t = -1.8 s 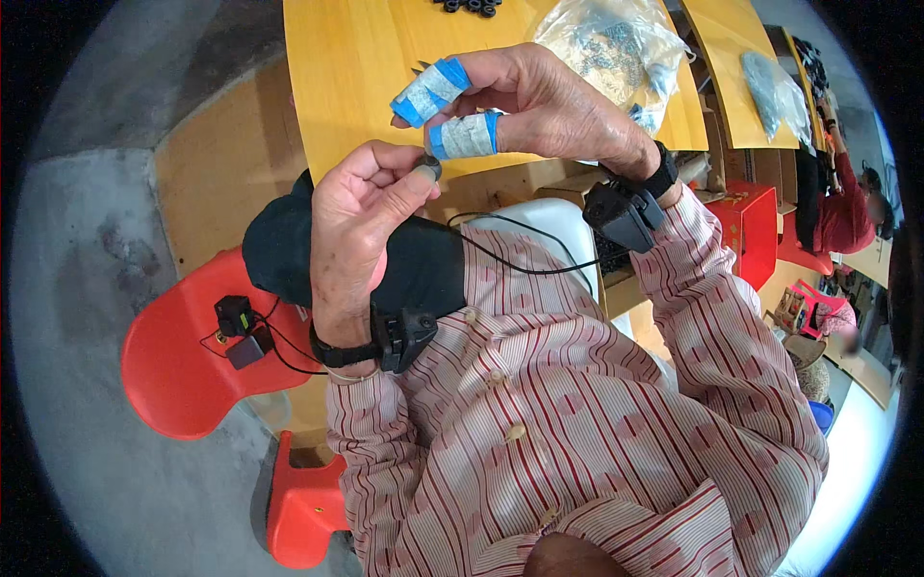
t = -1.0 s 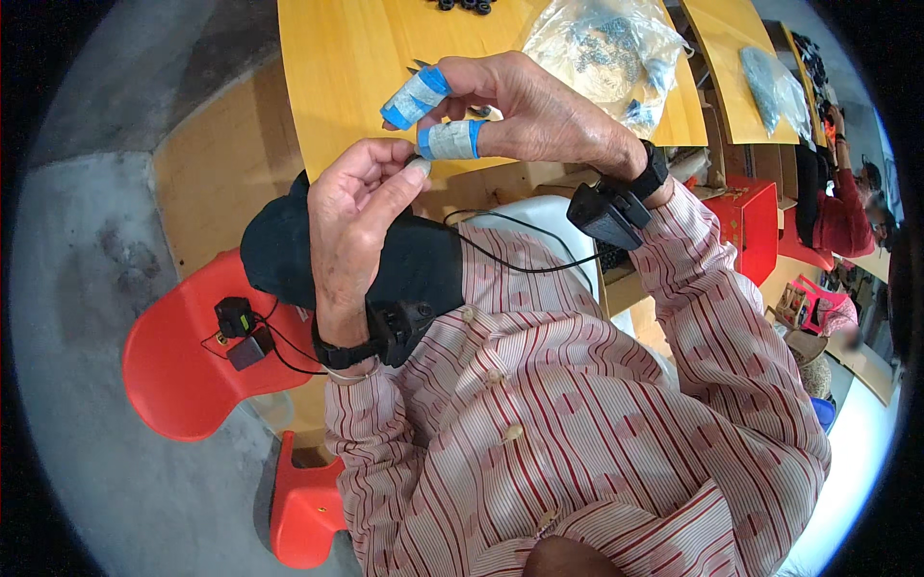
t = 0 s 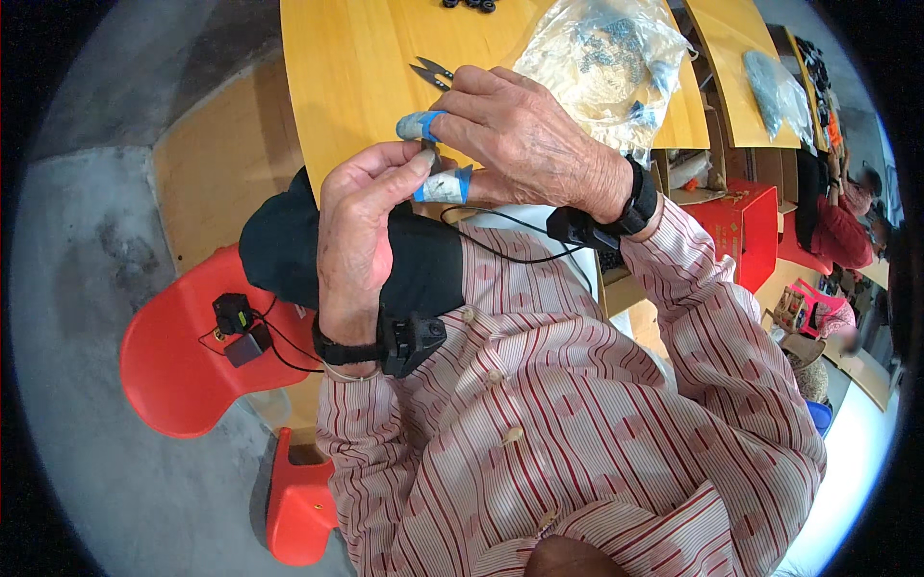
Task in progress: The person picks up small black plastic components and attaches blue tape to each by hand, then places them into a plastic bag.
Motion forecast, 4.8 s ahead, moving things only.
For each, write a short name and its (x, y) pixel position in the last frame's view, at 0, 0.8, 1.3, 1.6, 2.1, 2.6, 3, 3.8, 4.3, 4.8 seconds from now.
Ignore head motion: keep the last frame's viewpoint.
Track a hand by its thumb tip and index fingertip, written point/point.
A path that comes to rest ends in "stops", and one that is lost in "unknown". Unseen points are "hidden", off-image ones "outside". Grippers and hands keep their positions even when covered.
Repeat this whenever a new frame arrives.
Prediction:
small black plastic component: (432, 157) (444, 165) (447, 166) (445, 170) (448, 168) (443, 167) (448, 181) (447, 190) (446, 184) (448, 180)
left hand: (417, 159)/(431, 151) (423, 164)/(439, 161) (414, 163)/(442, 168) (421, 166)/(444, 173) (422, 165)/(443, 169) (411, 162)/(444, 166) (391, 162)/(446, 167) (406, 186)/(443, 188) (405, 183)/(442, 176) (426, 189)/(449, 176)
right hand: (456, 174)/(441, 130) (459, 192)/(450, 141) (462, 192)/(444, 138) (453, 199)/(446, 143) (466, 197)/(449, 142) (465, 203)/(431, 144) (462, 198)/(442, 148) (461, 190)/(443, 154) (457, 210)/(436, 155) (460, 203)/(437, 155)

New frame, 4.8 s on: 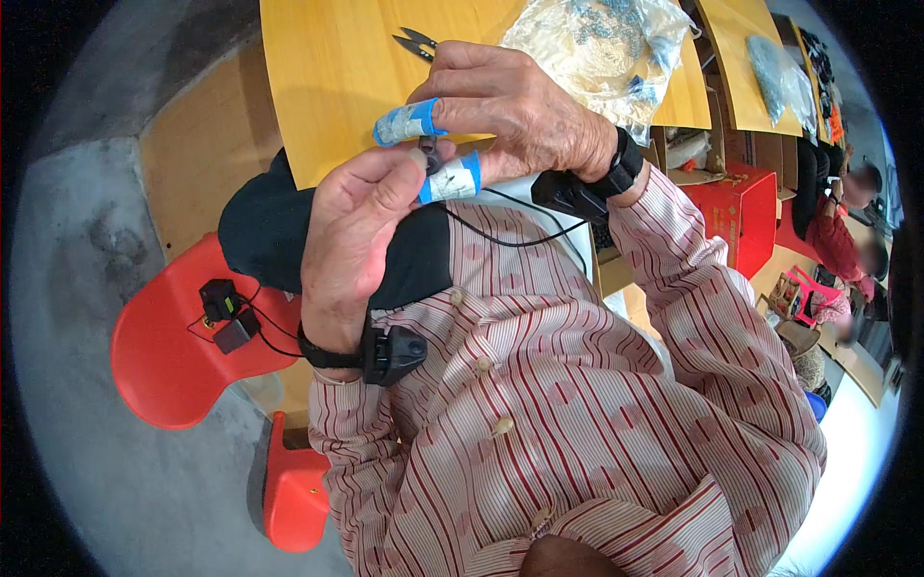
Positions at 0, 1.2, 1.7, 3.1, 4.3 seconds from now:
small black plastic component: (430, 156) (428, 175) (429, 174) (421, 176) (415, 155)
left hand: (406, 166)/(432, 152) (397, 173)/(434, 165) (383, 168)/(421, 157) (414, 193)/(414, 158) (391, 168)/(407, 141)
right hand: (444, 181)/(419, 130) (447, 191)/(412, 144) (440, 198)/(443, 149) (445, 192)/(421, 148) (444, 162)/(431, 129)

